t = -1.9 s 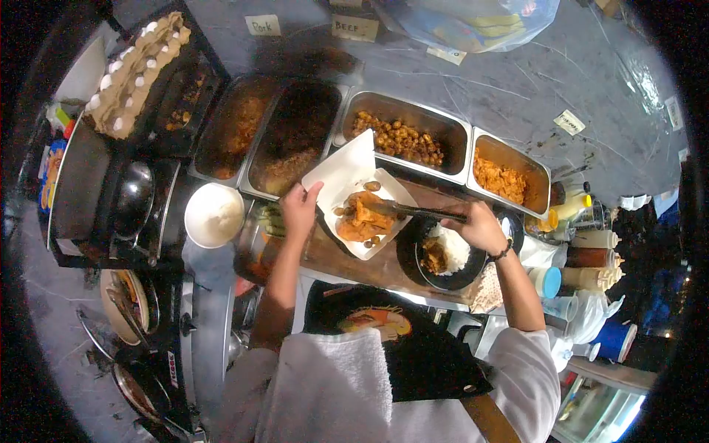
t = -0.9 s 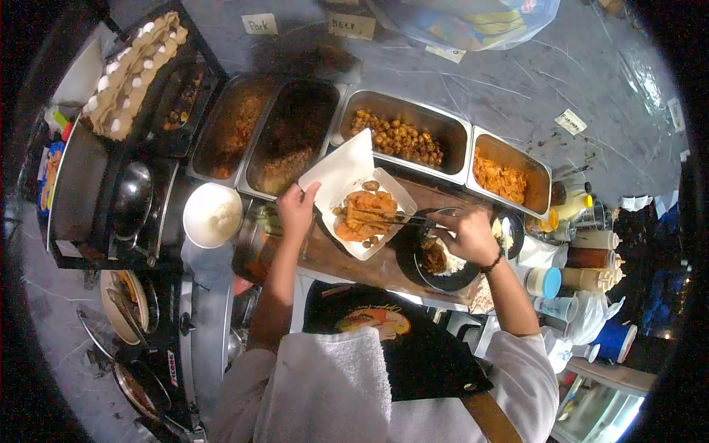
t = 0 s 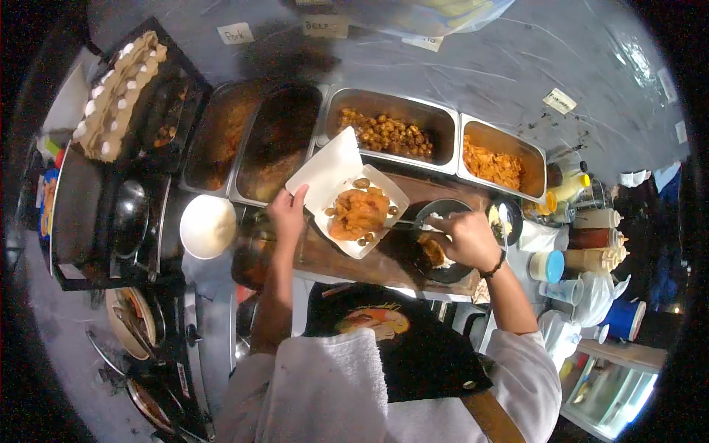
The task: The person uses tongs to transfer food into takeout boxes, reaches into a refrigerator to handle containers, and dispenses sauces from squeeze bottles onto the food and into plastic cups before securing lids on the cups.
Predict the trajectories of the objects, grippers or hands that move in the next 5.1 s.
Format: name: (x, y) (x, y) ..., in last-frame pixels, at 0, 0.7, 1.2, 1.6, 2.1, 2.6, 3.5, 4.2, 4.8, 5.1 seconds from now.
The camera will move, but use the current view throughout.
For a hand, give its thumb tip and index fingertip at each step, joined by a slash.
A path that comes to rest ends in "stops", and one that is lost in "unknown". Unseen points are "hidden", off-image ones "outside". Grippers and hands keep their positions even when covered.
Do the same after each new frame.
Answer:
metal tongs: (412, 224) (504, 157) (513, 157) (414, 207) (409, 219) (417, 215) (511, 179) (508, 180) (575, 301) (552, 410)
left hand: (308, 185)/(305, 193) (302, 186)/(297, 184) (303, 188)/(296, 196) (306, 187)/(304, 182) (307, 186)/(304, 186) (307, 188)/(302, 186) (311, 199)/(298, 188) (353, 220)/(332, 195) (463, 347)/(481, 333) (496, 372)/(512, 356)
right hand: (444, 239)/(435, 220) (523, 168)/(529, 163) (533, 176)/(536, 173) (445, 221)/(445, 212) (436, 235)/(434, 216) (448, 230)/(447, 218) (527, 189)/(535, 191) (521, 199)/(524, 202) (567, 331)/(561, 329) (536, 434)/(531, 432)

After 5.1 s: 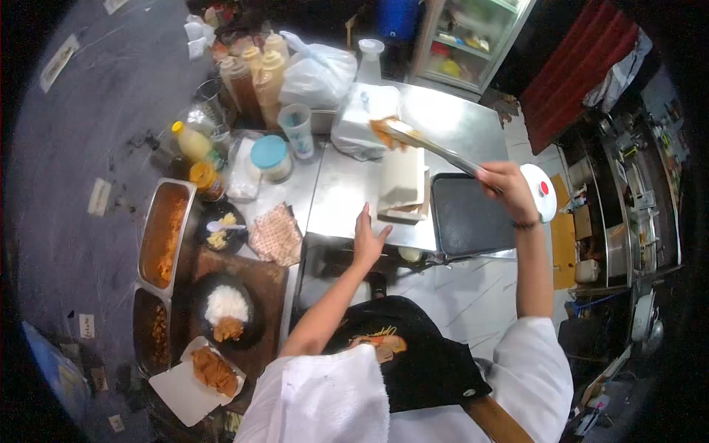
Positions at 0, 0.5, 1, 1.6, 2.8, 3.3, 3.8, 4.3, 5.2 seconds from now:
metal tongs: (438, 150) (425, 191) (386, 192) (218, 328) (163, 233) (155, 248) (157, 274) (152, 266) (154, 248)
large white takeout box: (404, 183) (386, 188) (356, 208) (195, 347) (193, 347) (162, 333) (160, 338) (164, 339) (166, 340)
left hand: (390, 226)/(369, 205) (354, 190)/(355, 197) (312, 206)/(321, 208) (181, 352)/(191, 341) (206, 384)/(208, 384) (169, 362)/(177, 364) (169, 364)/(175, 358) (171, 364)/(178, 359) (173, 370)/(179, 364)
right hand: (480, 170)/(477, 179) (455, 195)/(452, 198) (425, 185)/(419, 175) (235, 307)/(214, 296) (165, 223)/(166, 208) (152, 220)/(155, 218) (157, 241)/(149, 240) (148, 233)/(144, 232) (152, 221)/(144, 219)

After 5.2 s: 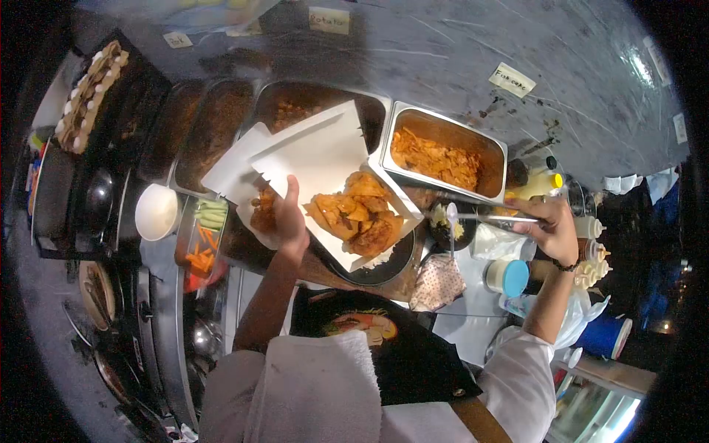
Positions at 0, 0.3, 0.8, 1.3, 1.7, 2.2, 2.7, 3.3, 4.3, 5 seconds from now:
metal tongs: (476, 209) (455, 223) (457, 161) (464, 159) (464, 199) (469, 195) (450, 190) (461, 202) (466, 206) (448, 194)
large white takeout box: (346, 199) (348, 201) (346, 203) (350, 201) (354, 183) (356, 177) (360, 192) (361, 199) (356, 197) (360, 205)
left hand: (288, 176)/(295, 172) (302, 172)/(313, 169) (297, 181)/(306, 180) (300, 177)/(307, 178) (312, 160)/(326, 158) (310, 156)/(321, 152) (311, 161)/(317, 158) (313, 166)/(321, 164) (304, 175)/(314, 173) (313, 176)/(321, 173)
right hand: (514, 229)/(514, 204) (490, 235)/(484, 212) (480, 175)/(495, 170) (488, 171)/(492, 168) (508, 216)/(503, 205) (507, 221)/(507, 196) (488, 211)/(490, 185) (503, 225)/(504, 205) (501, 231)/(504, 210) (475, 211)/(469, 190)

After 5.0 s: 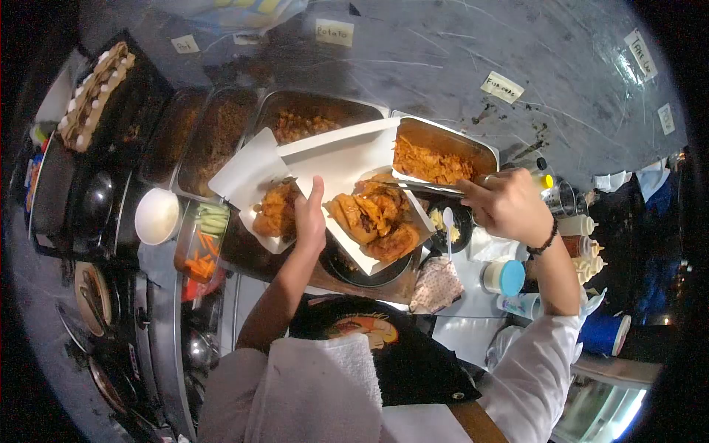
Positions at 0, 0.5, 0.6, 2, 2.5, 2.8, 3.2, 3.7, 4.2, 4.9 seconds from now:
metal tongs: (449, 189) (484, 176) (484, 174) (509, 220) (413, 142) (365, 118) (350, 121) (376, 132) (370, 214) (366, 131)
large white takeout box: (363, 206) (358, 197) (357, 197) (346, 205) (259, 251) (253, 254) (247, 253) (271, 227) (298, 225) (262, 249)
left hand: (319, 178)/(326, 177) (309, 176)/(315, 177) (308, 177)/(315, 176) (308, 181)/(308, 186) (204, 247)/(209, 238) (201, 257)/(207, 249) (197, 255)/(206, 246) (210, 227)/(233, 216) (240, 200)/(258, 195) (209, 250)/(213, 243)
right hand: (474, 204)/(468, 184) (512, 201)/(512, 193) (509, 198)/(511, 190) (502, 237)/(511, 224) (443, 163)/(451, 151) (388, 127)/(407, 123) (364, 128)/(377, 124) (407, 141)/(410, 135) (419, 234)/(417, 202) (389, 134)/(404, 131)

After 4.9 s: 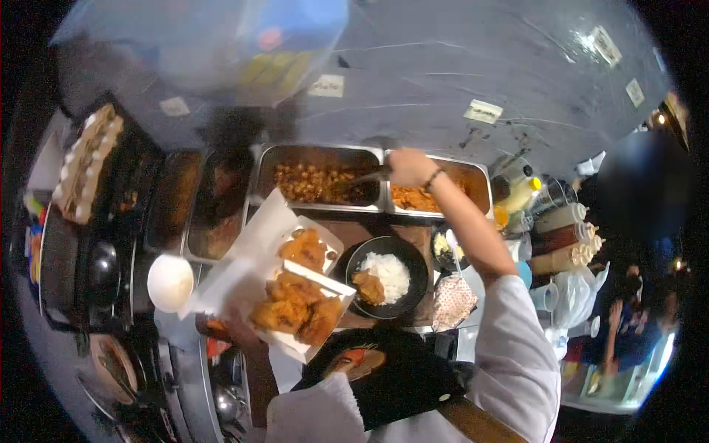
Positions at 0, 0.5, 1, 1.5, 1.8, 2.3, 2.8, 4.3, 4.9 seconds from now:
metal tongs: (368, 177) (351, 192) (400, 195) (432, 270) (473, 224) (355, 188) (439, 283) (513, 333) hidden
small white takeout box: (299, 241) (299, 241) (299, 241) (299, 241) (299, 241) (299, 241) (299, 241) (299, 241) (291, 255)
large white takeout box: (282, 301) (291, 284) (303, 262) (348, 254) (352, 264) (269, 304) (321, 282) (498, 375) (498, 375)
left hand: (231, 310)/(233, 302) (236, 295)/(239, 295) (247, 259)/(255, 248) (296, 241)/(301, 236) (300, 246)/(305, 238) (212, 295)/(227, 282) (266, 255)/(284, 250) (420, 338)/(422, 326) (276, 292)/(266, 281)
right hand: (390, 177)/(402, 171) (380, 195)/(391, 189) (434, 203)/(436, 193) (479, 277)/(474, 255) (503, 255)/(506, 228) (370, 193)/(379, 193) (471, 323)/(482, 305) (521, 366)/(523, 356) (370, 247)/(372, 241)

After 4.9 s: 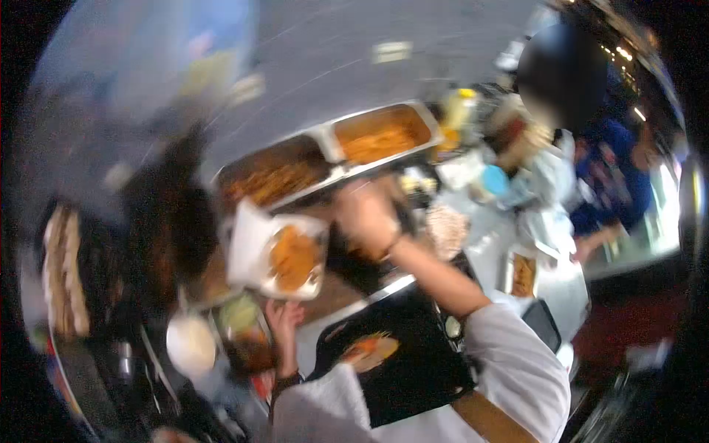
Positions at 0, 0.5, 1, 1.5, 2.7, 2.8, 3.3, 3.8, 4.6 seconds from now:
small white takeout box: (285, 255) (294, 261) (328, 281) (586, 298) (561, 288) stops
translucent white squeeze bottle: (507, 112) (507, 112) (507, 112) (507, 112) (507, 112) (507, 112) (509, 108) (520, 87) (526, 84)
left hand: (289, 300)/(275, 296) (298, 299)/(285, 286) (305, 338)/(292, 322) (547, 313)/(549, 298) (566, 301)/(566, 278) (583, 305)/(584, 292) (523, 108)/(512, 88) (534, 78)/(528, 67) (543, 76)/(533, 61)
right hand: (351, 210)/(350, 204) (307, 231)/(308, 228) (362, 256)/(359, 249) (588, 310)/(585, 310) (566, 299)/(567, 297) (574, 307)/(575, 307) (569, 332)/(577, 331) (569, 332)/(576, 331) (570, 315)/(578, 313)

